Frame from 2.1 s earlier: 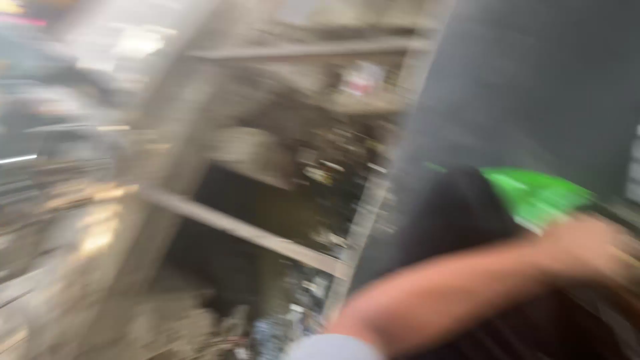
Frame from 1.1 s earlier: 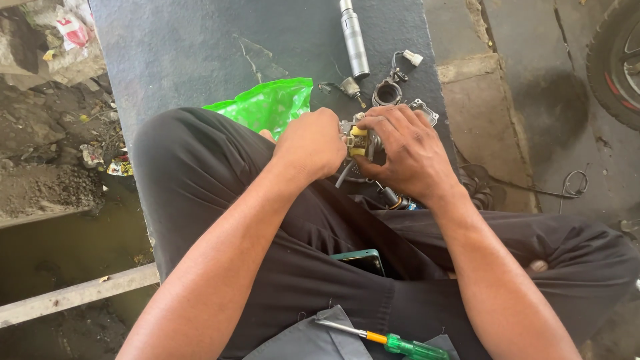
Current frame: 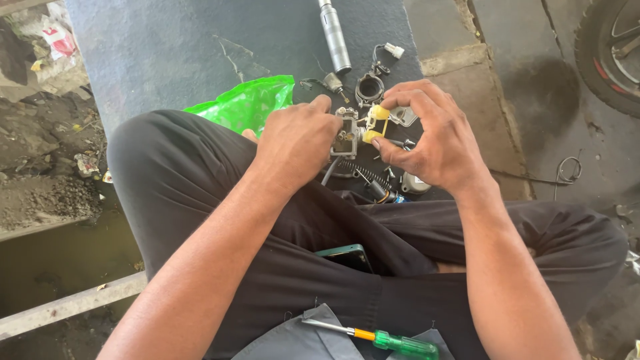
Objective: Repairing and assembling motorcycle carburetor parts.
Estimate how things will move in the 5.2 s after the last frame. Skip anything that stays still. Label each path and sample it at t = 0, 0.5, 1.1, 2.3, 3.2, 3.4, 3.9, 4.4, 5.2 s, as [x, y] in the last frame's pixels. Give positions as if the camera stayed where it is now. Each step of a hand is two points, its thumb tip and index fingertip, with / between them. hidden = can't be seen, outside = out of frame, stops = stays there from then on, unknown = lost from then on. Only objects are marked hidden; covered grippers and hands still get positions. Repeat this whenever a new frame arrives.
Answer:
yellow carburetor float: [376, 124] [376, 123] [377, 122] [372, 137] [374, 133] [374, 134] [380, 131] stops
left hand: [324, 135]/[326, 135] [326, 135]/[327, 132] [328, 132]/[326, 132] [354, 123]/[352, 124] [358, 130]/[353, 116] [359, 130]/[353, 112] [363, 131]/[355, 111] [362, 134]/[355, 116] [365, 133]/[354, 107]
right hand: [375, 141]/[388, 108] [375, 142]/[387, 109] [376, 141]/[389, 107] [375, 152]/[380, 116] [383, 149]/[382, 109] [381, 153]/[380, 111] [380, 156]/[385, 106] [377, 163]/[384, 110] [382, 159]/[383, 109]

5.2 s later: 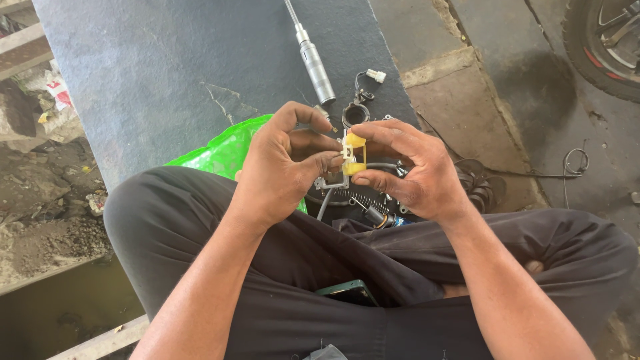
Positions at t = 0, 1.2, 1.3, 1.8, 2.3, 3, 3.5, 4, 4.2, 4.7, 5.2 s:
yellow carburetor float: [354, 154] [328, 163] [326, 164] [322, 160] stops
left hand: [340, 156]/[325, 131] [314, 150]/[314, 131] [314, 151]/[315, 134] [311, 161]/[312, 151] [296, 165]/[296, 143] [303, 164]/[305, 148] [304, 162]/[308, 147] [304, 163]/[305, 150] [302, 163]/[303, 151] [307, 162]/[296, 151] [296, 163]/[300, 152]
right hand: [358, 183]/[355, 131] [333, 187]/[327, 142] [331, 187]/[325, 142] [328, 181]/[323, 140] [323, 180]/[319, 139] [319, 183]/[314, 143] stops

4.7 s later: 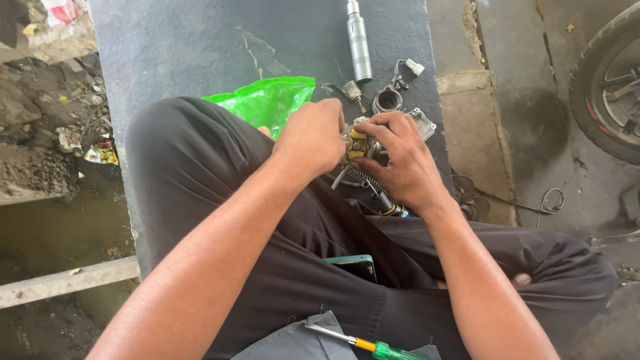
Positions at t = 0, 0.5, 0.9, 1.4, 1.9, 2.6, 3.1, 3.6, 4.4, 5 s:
yellow carburetor float: [358, 144] [359, 143] [362, 144] [365, 143] [372, 138] [364, 140] stops
screwdriver shaft with orange sleeve: [343, 337] [343, 337] [343, 337] [343, 337] [343, 337] [351, 356] [332, 350] [367, 310] [367, 316] [375, 308]
green screwdriver handle: [398, 353] [398, 353] [398, 353] [398, 353] [398, 353] outside hidden hidden outside outside
left hand: [343, 143]/[335, 130] [332, 141]/[338, 132] [348, 148]/[339, 133] [346, 145]/[332, 132] [340, 146]/[330, 143] [343, 143]/[340, 137] [353, 144]/[336, 145] [346, 143]/[337, 136] [352, 138]/[338, 137] [341, 137]/[339, 130]
right hand: [355, 165]/[359, 126] [356, 164]/[359, 125] [356, 162]/[361, 127] [371, 164]/[377, 124] [384, 147]/[387, 127] outside/[408, 344] [366, 354]/[368, 340] [381, 345]/[385, 331] [387, 338]/[370, 329] [392, 335]/[375, 315]

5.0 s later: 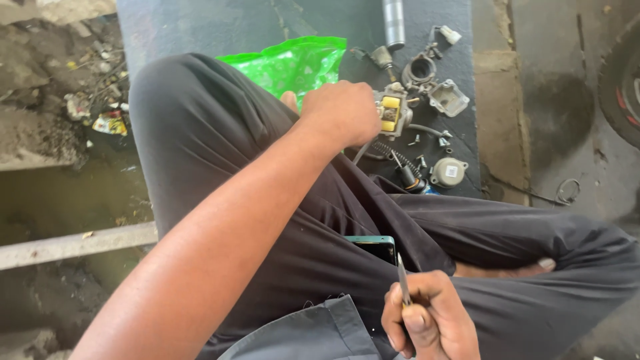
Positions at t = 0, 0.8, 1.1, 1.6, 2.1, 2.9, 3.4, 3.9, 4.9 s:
screwdriver shaft with orange sleeve: [404, 288] [416, 311] [437, 260] [413, 68] [407, 71] [523, 144] [489, 135] [491, 144] [491, 146]
green screwdriver handle: [412, 353] [401, 352] [396, 324] [396, 324] [396, 324] hidden hidden hidden hidden
left hand: [363, 120]/[359, 115] [371, 121]/[354, 111] [362, 120]/[357, 111] [363, 128]/[353, 118] [359, 132]/[353, 124] [370, 161]/[356, 157] [390, 163]/[362, 150] [383, 162]/[360, 151] [379, 159]/[354, 148]
right hand: [417, 318]/[397, 299] [398, 329]/[417, 323] [423, 273]/[428, 266] [405, 103]/[411, 86] [399, 109]/[404, 94] [406, 161]/[412, 144] [401, 153]/[409, 137] [396, 155]/[412, 143] [400, 157]/[404, 145]

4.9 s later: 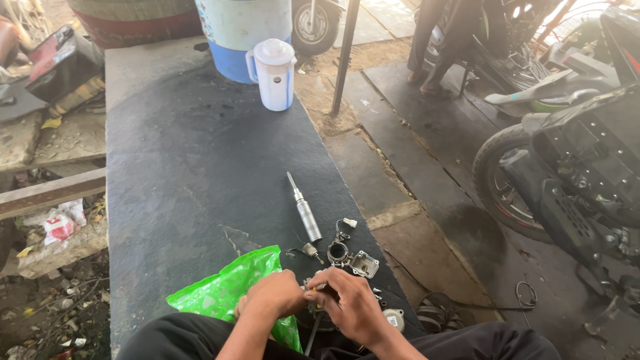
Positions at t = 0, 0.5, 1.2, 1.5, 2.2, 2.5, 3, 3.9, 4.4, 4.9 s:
right hand: [311, 293]/[311, 284] [297, 295]/[298, 285] [305, 295]/[300, 279] [304, 293]/[308, 284] [302, 300]/[309, 286] [315, 295]/[307, 287] [308, 299]/[307, 287] [307, 300]/[302, 287] [306, 298]/[303, 290] [302, 296]/[302, 288]

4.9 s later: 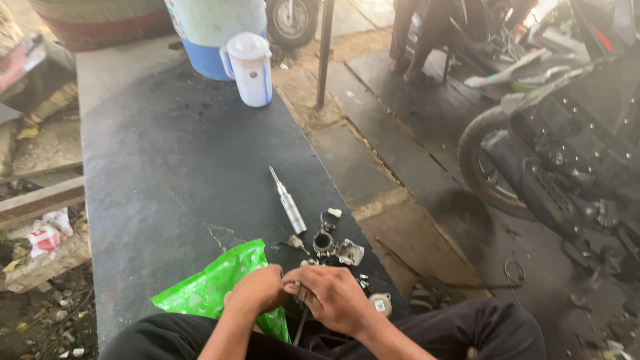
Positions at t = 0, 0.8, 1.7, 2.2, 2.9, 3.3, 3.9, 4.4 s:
screwdriver shaft with orange sleeve: [295, 284] [317, 267] [310, 241] [347, 316] [356, 329] [366, 343] [361, 327] [366, 292]
green screwdriver handle: hidden hidden outside [395, 334] [416, 340] [394, 347] [405, 322] [435, 275]
left hand: [289, 287]/[278, 284] [292, 292]/[271, 282] [303, 254]/[299, 246] [323, 322]/[331, 312] [334, 338]/[338, 329] [359, 350]/[363, 339] [363, 337]/[366, 342] [338, 307]/[338, 315]
right hand: [286, 287]/[286, 279] [307, 271]/[304, 265] outside [401, 353]/[393, 323] [427, 355]/[413, 324] outside/[390, 328] [409, 329]/[403, 305] [445, 277]/[452, 243]

